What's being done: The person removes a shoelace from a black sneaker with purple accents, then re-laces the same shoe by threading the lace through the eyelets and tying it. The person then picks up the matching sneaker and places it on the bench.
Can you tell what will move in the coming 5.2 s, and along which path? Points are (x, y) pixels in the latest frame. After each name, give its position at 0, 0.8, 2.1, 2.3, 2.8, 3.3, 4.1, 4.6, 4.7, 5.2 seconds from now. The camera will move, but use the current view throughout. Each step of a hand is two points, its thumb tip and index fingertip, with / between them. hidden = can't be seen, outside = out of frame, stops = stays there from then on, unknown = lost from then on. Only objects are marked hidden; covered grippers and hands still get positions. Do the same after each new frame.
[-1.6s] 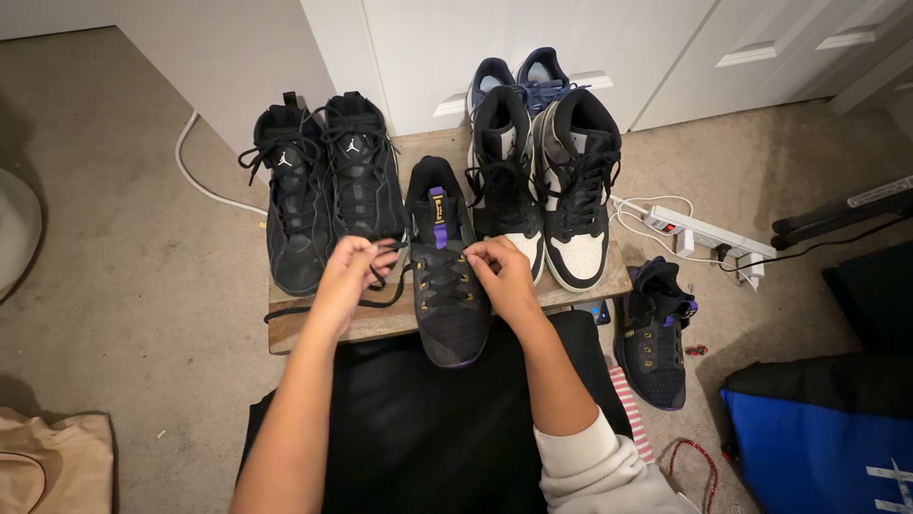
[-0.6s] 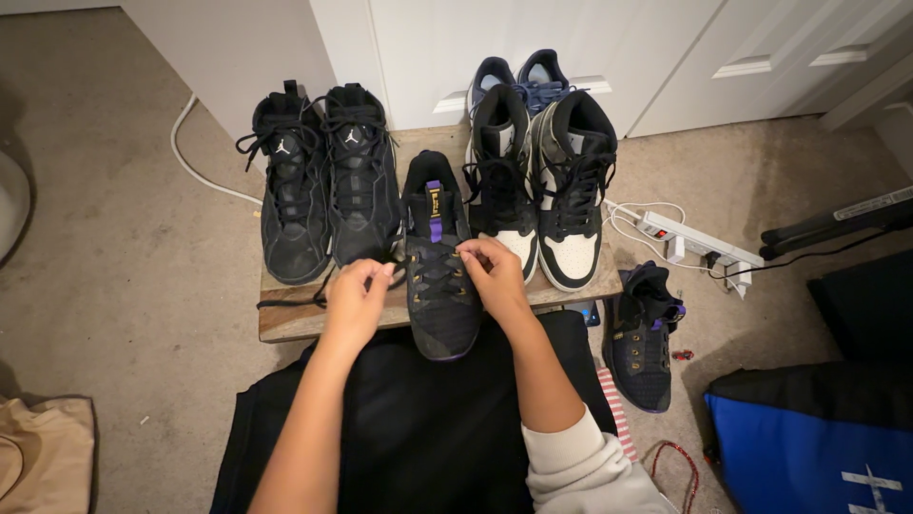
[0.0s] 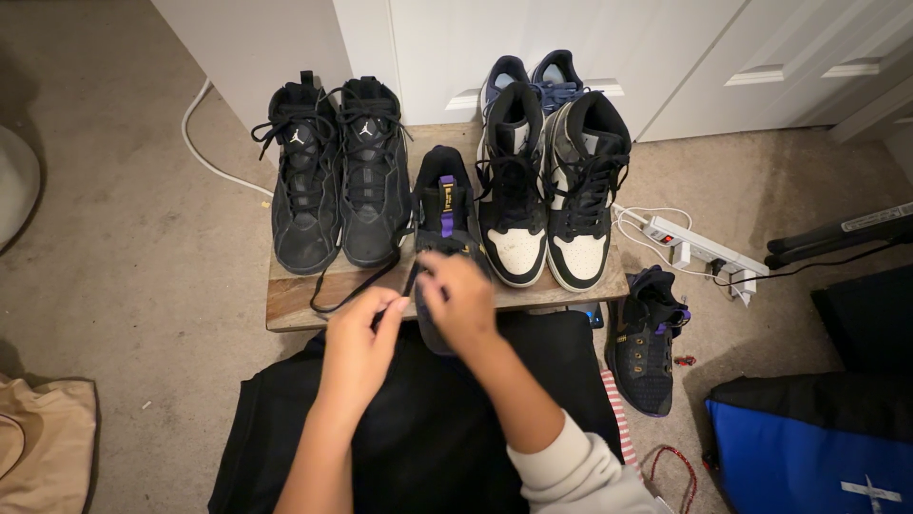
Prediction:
black shoelace: (405, 283) (410, 290) (427, 288) (411, 288) (427, 270) (463, 245) (470, 241) (471, 239) (474, 237) (472, 232)
left hand: (402, 299)/(396, 299) (417, 317)/(416, 309) (386, 314)/(385, 314) (369, 309)/(366, 311) (409, 288)/(402, 288) (474, 236)/(472, 226) (478, 227)/(475, 228) (474, 226)/(473, 227) (475, 227)/(473, 228) (473, 220)/(474, 221)
right hand: (422, 277)/(422, 259) (418, 307)/(409, 283) (475, 260)/(465, 245) (476, 281)/(458, 258) (476, 233)/(484, 223) (496, 232)/(490, 224) (492, 233)/(489, 224) (490, 236)/(490, 224) (491, 235)/(491, 223) (495, 229)/(493, 217)

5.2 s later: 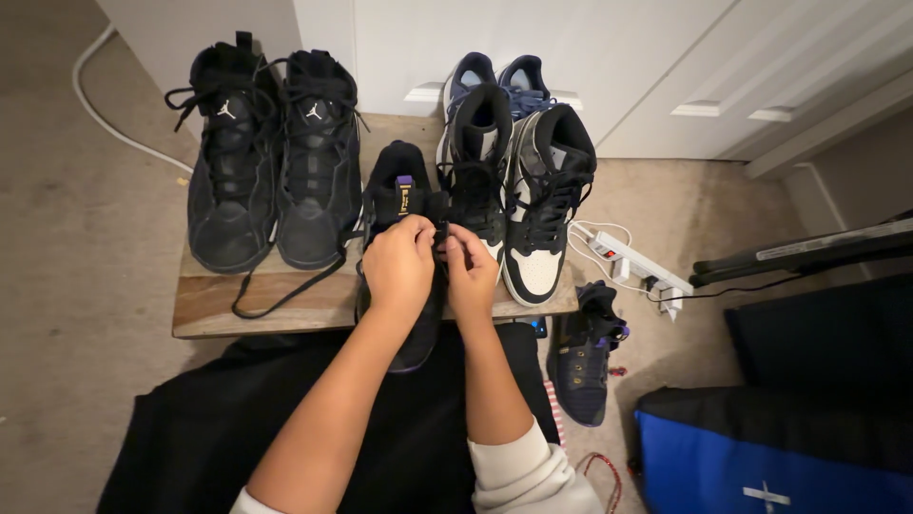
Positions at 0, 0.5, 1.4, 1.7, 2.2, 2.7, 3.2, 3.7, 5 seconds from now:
right hand: (449, 241)/(447, 228) (450, 235)/(447, 234) (439, 233)/(436, 229) (437, 233)/(436, 238) (443, 233)/(440, 238) (466, 233)/(463, 239) (441, 233)/(438, 233) (450, 234)/(442, 240) (450, 239)/(458, 248)

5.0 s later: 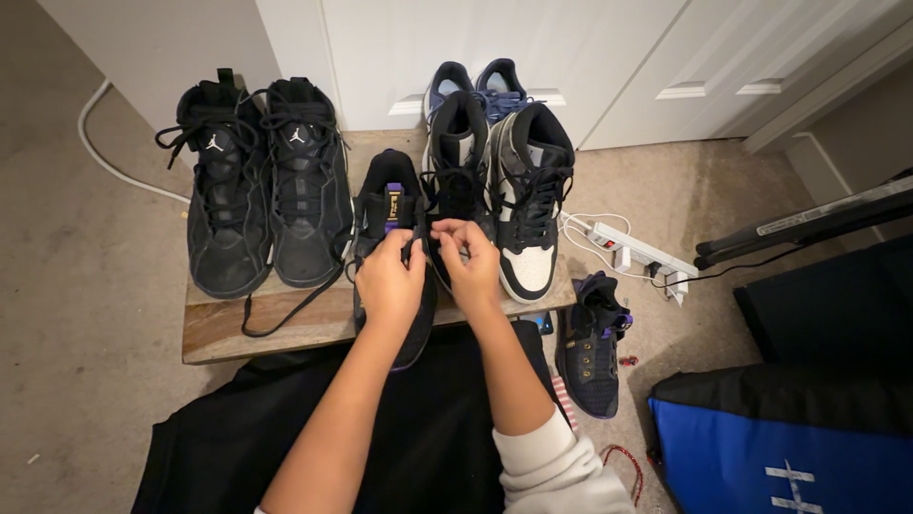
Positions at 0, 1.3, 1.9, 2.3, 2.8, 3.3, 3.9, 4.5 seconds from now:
black shoelace: (424, 244) (427, 241) (407, 261) (395, 267) (400, 274) (410, 264) (405, 283) (410, 298)
left hand: (419, 241)/(409, 235) (414, 249)/(403, 235) (362, 224)/(344, 192) (394, 214)/(383, 189) (383, 221)/(375, 204) (366, 226)/(353, 205) (453, 308)/(453, 288) (455, 332)/(437, 322)
right hand: (440, 236)/(448, 243) (538, 245)/(545, 250) (487, 264)/(505, 252) (414, 244)/(420, 228) (433, 238)/(435, 236) (463, 259)/(472, 261) (465, 318)/(473, 308) (461, 371)/(460, 354)

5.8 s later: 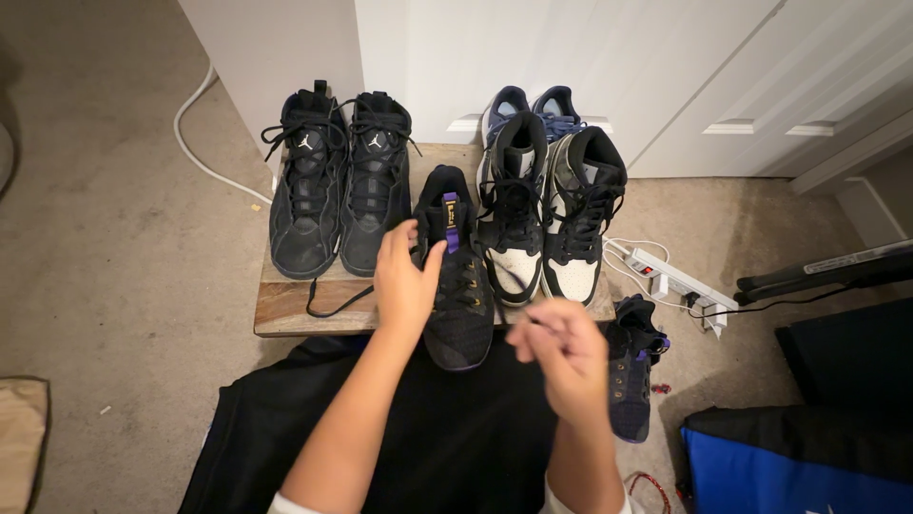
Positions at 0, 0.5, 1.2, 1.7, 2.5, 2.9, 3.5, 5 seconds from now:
black shoelace: (461, 281) (454, 270) (452, 269) (458, 259) (455, 257) (453, 258) (451, 258) (432, 250)
left hand: (438, 244)/(413, 225) (406, 234)/(398, 211) (405, 220)/(407, 213) (451, 244)/(438, 242) (439, 245)/(437, 242) (438, 246)/(435, 242) (438, 245)/(436, 243) (399, 227)/(398, 223)
right hand: (535, 331)/(534, 309) (492, 278)/(483, 272) (486, 271)/(480, 264) (474, 249)/(476, 244) (470, 242)/(467, 237) (473, 249)/(467, 246) (472, 243)/(472, 239) (458, 247)/(462, 238)

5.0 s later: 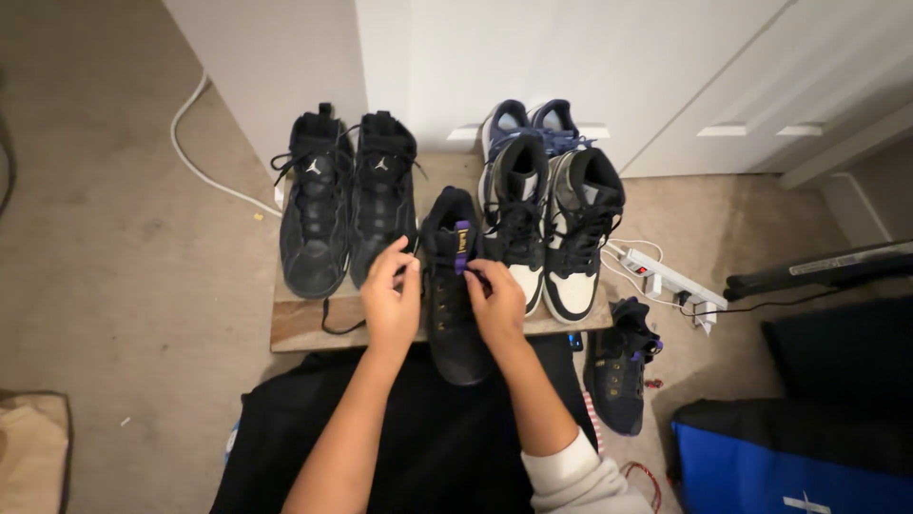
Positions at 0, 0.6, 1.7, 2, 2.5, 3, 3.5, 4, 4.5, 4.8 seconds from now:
black shoelace: (444, 278) (415, 287) (449, 275) (447, 280) (443, 274) (430, 259) (414, 265) stops
left hand: (413, 260)/(412, 256) (407, 292)/(404, 286) (398, 267)/(398, 255) (396, 273)/(396, 257) (409, 265)/(410, 251) (413, 250)/(408, 230) (404, 260)/(406, 254) (404, 264)/(398, 240) (395, 245)/(407, 241) (405, 247)/(406, 239)
right hand: (467, 273)/(471, 264) (422, 292)/(422, 286) (538, 283)/(534, 276) (536, 280)/(531, 276) (476, 269)/(477, 266) (449, 254)/(451, 246) (427, 240)/(430, 242) stops

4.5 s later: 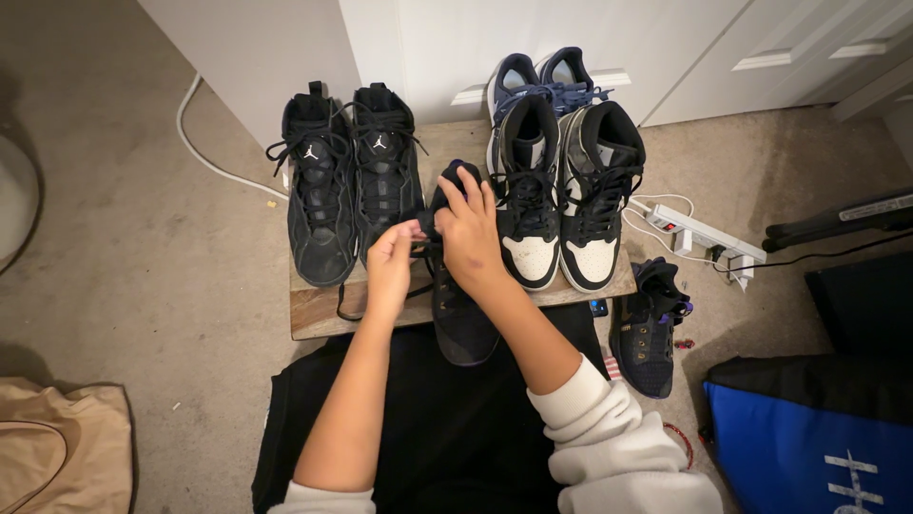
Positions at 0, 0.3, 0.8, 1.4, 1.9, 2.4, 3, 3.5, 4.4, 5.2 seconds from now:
left hand: (407, 227)/(419, 222) (417, 229)/(418, 219) (420, 231)/(422, 221) (427, 232)/(418, 223) (414, 229)/(415, 223) (419, 230)/(416, 225) (411, 227)/(411, 220) (413, 230)/(416, 223) (421, 227)/(422, 218) (412, 224)/(418, 219)
right hand: (443, 224)/(447, 227) (444, 226)/(444, 225) (442, 226)/(444, 212) (445, 226)/(442, 213) (444, 227)/(442, 217) (437, 223)/(437, 216) stops

